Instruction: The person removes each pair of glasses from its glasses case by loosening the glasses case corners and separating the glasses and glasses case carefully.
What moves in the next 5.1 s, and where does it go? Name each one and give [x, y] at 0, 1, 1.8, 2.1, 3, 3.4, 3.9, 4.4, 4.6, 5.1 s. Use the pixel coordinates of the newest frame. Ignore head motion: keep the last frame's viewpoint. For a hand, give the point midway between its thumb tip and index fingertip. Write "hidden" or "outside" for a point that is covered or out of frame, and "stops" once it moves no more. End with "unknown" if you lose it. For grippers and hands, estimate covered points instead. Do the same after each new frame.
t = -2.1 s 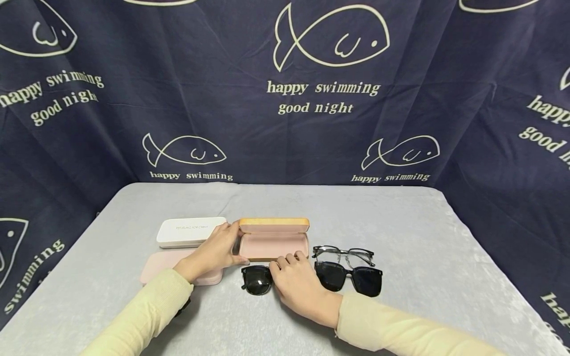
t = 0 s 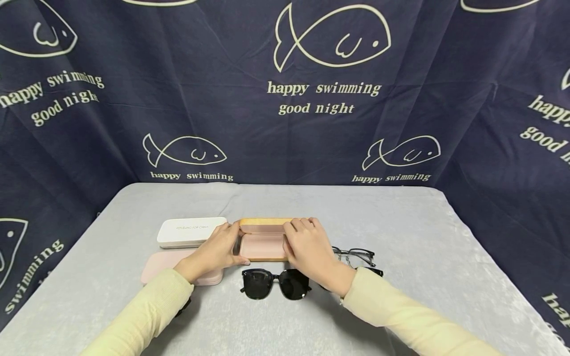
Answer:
right hand: [292, 236] [302, 218] [302, 222] [301, 224] [298, 225] [297, 229] [297, 236] [298, 241] [297, 244] [297, 248]

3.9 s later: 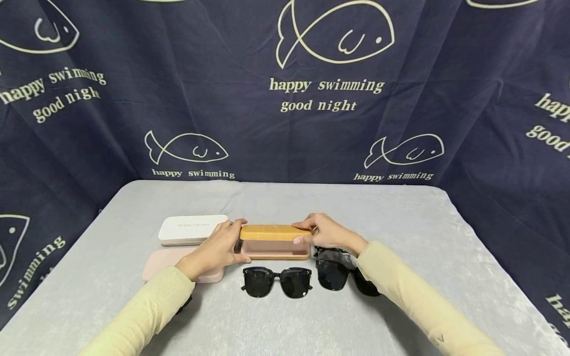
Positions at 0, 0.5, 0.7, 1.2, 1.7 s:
right hand: [298, 234] [299, 240] [299, 242] [298, 246] [300, 247]

